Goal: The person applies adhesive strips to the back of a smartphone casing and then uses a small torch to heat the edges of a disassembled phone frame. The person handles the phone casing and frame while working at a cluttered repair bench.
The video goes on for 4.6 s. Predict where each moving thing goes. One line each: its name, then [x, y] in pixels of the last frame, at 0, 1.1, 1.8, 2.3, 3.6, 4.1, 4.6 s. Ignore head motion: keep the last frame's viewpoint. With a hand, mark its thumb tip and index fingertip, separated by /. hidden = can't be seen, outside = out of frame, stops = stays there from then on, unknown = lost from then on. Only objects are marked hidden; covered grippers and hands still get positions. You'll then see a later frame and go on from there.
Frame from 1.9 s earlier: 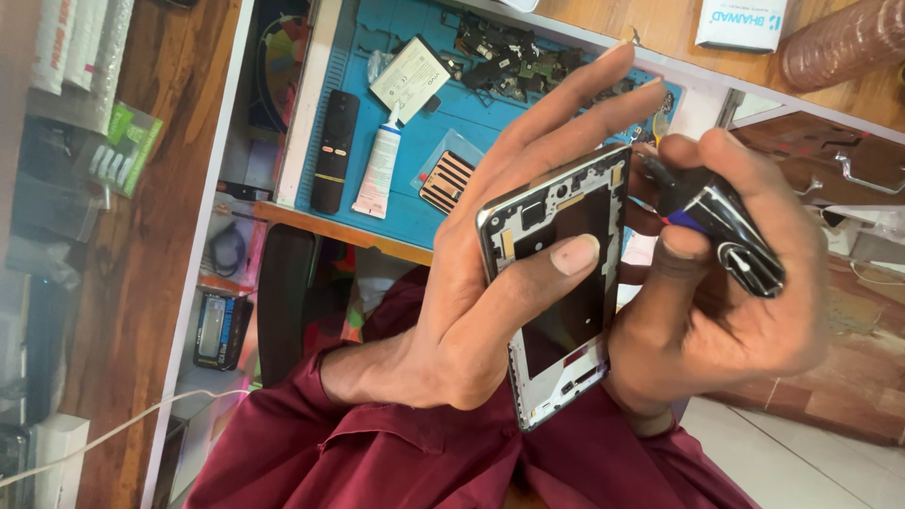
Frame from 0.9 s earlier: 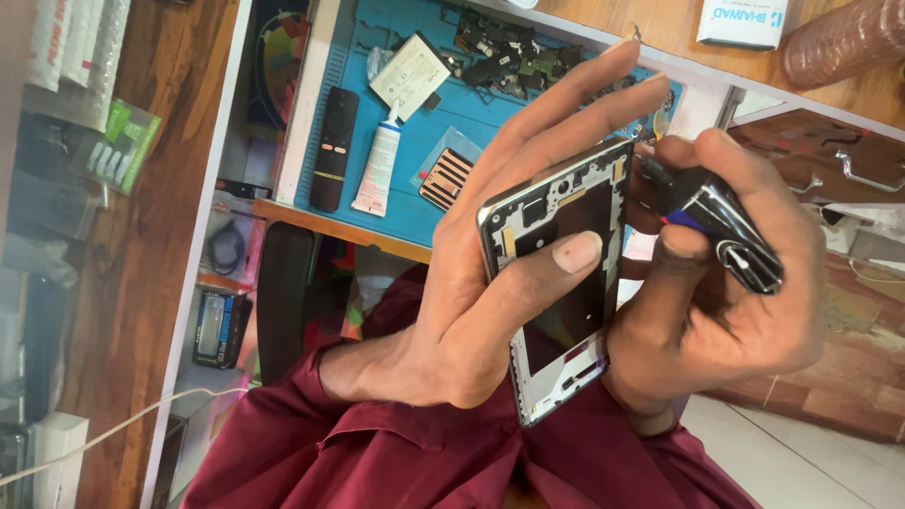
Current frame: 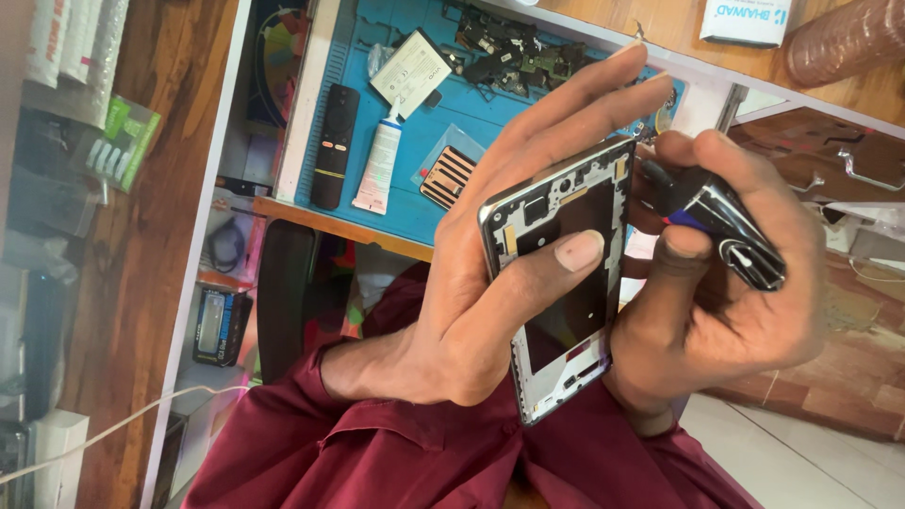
disassembled smartphone frame: [560, 281] [556, 258] [549, 254] [548, 253] [545, 257] stops
black glue tube with nozzle: [721, 219] [631, 246] [625, 248] [624, 248] [606, 256] [612, 250] [604, 254]
left hand: [593, 256]/[597, 108] [423, 228]/[589, 99] [426, 231]/[591, 109] [428, 232]/[590, 115] [430, 226]/[596, 112] [413, 228]/[595, 119] [415, 224]/[596, 117]
right hand: [681, 225]/[713, 162] [587, 247]/[658, 181] [582, 253]/[652, 188] [577, 245]/[648, 189] [569, 266]/[628, 191] [575, 253]/[632, 191] [560, 245]/[626, 189]

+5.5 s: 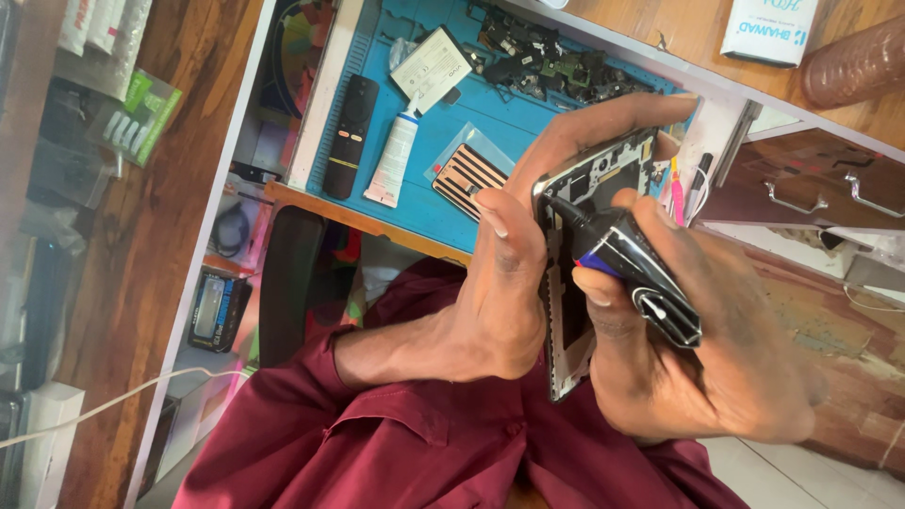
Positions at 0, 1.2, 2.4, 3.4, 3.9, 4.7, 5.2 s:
disassembled smartphone frame: [587, 263] [582, 263] [581, 260] [582, 218] [578, 275] [553, 270] [554, 270]
black glue tube with nozzle: [632, 267] [625, 267] [819, 314] [810, 152] [782, 125] [687, 200] [678, 203]
left hand: [475, 222]/[645, 130] [454, 229]/[643, 134] [427, 217]/[639, 128] [435, 233]/[503, 141] [495, 133]/[619, 167] [522, 140]/[636, 154] [535, 143]/[649, 134]
right hand: [585, 273]/[662, 205] [575, 284]/[646, 198] [746, 310]/[799, 228] [833, 180]/[785, 152] [837, 145]/[752, 155] [631, 212]/[687, 145] [625, 199]/[682, 146]

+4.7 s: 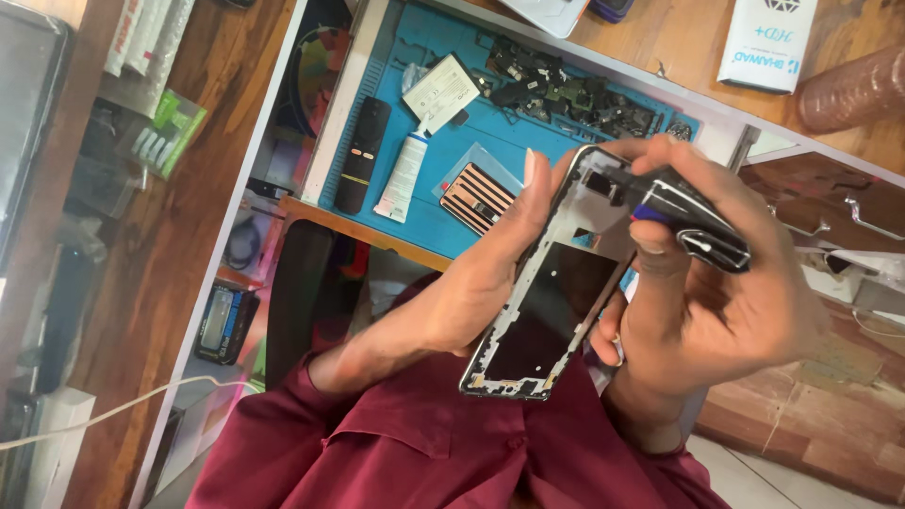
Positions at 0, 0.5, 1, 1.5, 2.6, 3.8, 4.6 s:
black glue tube with nozzle: [684, 215] [676, 218] [667, 218] [666, 217] [676, 215] [683, 219] [685, 221]
left hand: [530, 157]/[636, 171] [542, 160]/[648, 153] [538, 168]/[638, 162] [540, 169]/[641, 164] [529, 164]/[640, 153] stops
right hand: [632, 225]/[683, 164] [626, 213]/[679, 165] [620, 212]/[668, 165] [618, 207]/[667, 162] [628, 210]/[680, 165] [637, 215]/[689, 170] [647, 214]/[694, 170]

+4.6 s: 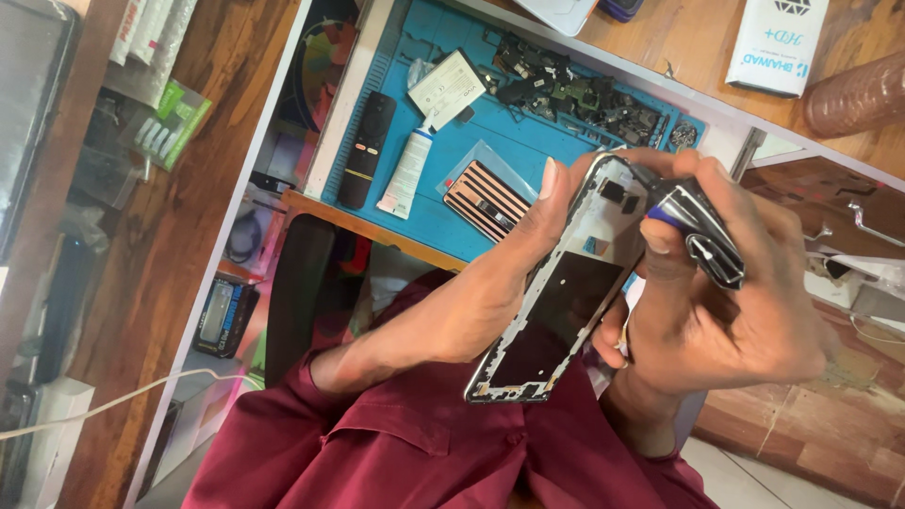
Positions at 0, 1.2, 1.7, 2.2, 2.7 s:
left hand: [540, 168]/[641, 158] [545, 166]/[649, 161] [537, 157]/[650, 177] stops
right hand: [655, 218]/[704, 174] [660, 227]/[712, 183] [672, 228]/[725, 185] [666, 229]/[715, 188] [668, 221]/[713, 187]

